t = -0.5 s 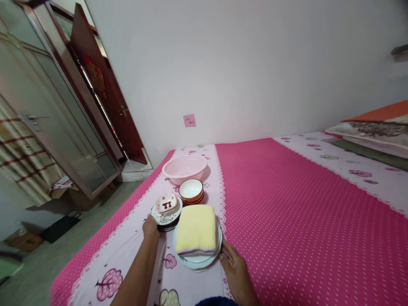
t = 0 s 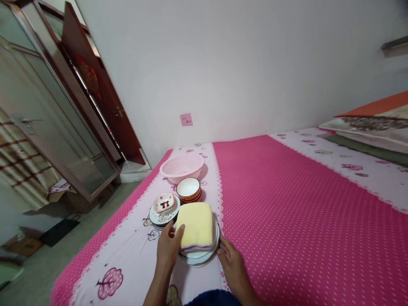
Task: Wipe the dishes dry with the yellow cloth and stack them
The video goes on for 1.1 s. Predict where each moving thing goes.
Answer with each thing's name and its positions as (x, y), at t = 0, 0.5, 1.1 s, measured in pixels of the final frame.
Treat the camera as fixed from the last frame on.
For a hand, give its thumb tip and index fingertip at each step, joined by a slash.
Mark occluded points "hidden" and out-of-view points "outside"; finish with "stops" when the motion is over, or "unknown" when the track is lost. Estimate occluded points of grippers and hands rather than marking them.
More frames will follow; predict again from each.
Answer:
yellow cloth: (195, 225) (191, 221) (151, 252)
left hand: (181, 224)/(175, 222) (178, 220)/(173, 220) (139, 248)/(135, 248)

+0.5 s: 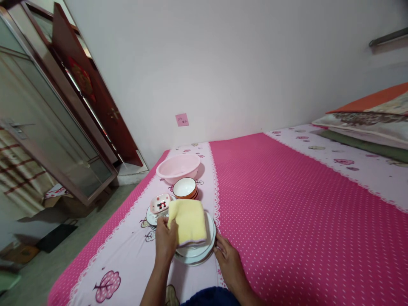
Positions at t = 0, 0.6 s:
yellow cloth: (187, 221) (148, 253)
left hand: (175, 220)/(170, 221) (136, 250)/(132, 251)

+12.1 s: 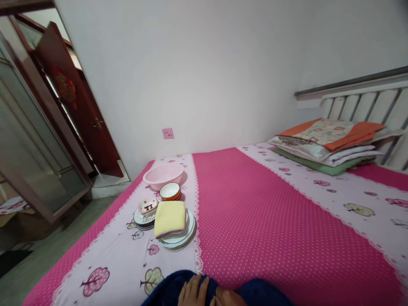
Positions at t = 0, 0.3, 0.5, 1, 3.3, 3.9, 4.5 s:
yellow cloth: (170, 218) (170, 218) (170, 218) (170, 218) (214, 228) (215, 226) (216, 225)
stack of white plates: (177, 233) (177, 233) (177, 233) (177, 233) hidden (180, 224) (184, 217)

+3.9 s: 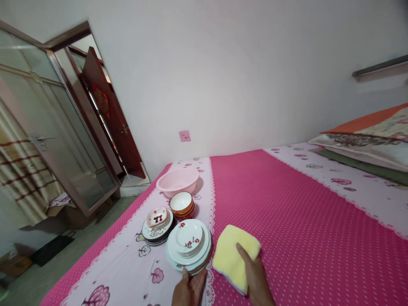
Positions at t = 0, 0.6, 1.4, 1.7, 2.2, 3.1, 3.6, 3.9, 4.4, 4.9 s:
yellow cloth: (235, 256) (236, 255) (217, 265) (220, 277) (222, 279) (247, 245) stops
left hand: (188, 266)/(195, 268) (202, 271)/(201, 267) (213, 268)/(205, 252) (218, 275)/(212, 255) (212, 270)/(210, 252) (191, 266)/(191, 270) (180, 232)/(174, 239) (179, 234)/(176, 243) (177, 233)/(176, 239) (176, 231)/(175, 233)
right hand: (236, 243)/(236, 243) (244, 239)/(231, 242) (229, 260)/(222, 246) (230, 263)/(221, 246) (229, 262)/(221, 246) (251, 238)/(251, 237) (249, 240)/(248, 239) stops

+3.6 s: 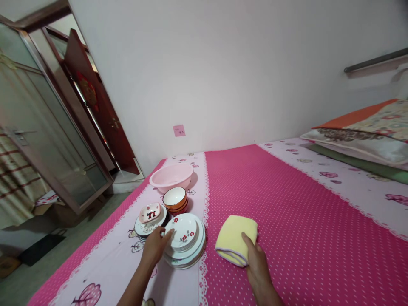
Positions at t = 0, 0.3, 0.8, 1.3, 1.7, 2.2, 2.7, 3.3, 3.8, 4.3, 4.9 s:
yellow cloth: (236, 239) (236, 239) (236, 239) (236, 238) (235, 239) (234, 238) (240, 241) (237, 192) (218, 220) (217, 212) (207, 227)
small white plate with red flowers: (182, 230) (182, 230) (182, 231) (183, 231) (177, 226) (212, 208) (215, 216) (210, 219) (204, 218) (220, 225) (213, 222)
left hand: (173, 228)/(167, 234) (172, 229)/(169, 238) (171, 229)/(170, 234) (170, 226)/(168, 228) (166, 218)/(163, 218) (202, 207)/(208, 200) (201, 216)/(203, 206) (196, 217)/(202, 208) (193, 216)/(198, 207) (207, 221)/(215, 213) unknown
right hand: (241, 232)/(241, 232) (241, 232)/(241, 232) (240, 232)/(240, 232) (240, 232)/(240, 231) (241, 232)/(240, 231) (239, 231)/(238, 231) (241, 231)/(242, 230) (239, 199)/(239, 191) (225, 234)/(218, 230) (212, 223)/(203, 213) (198, 241)/(192, 234)

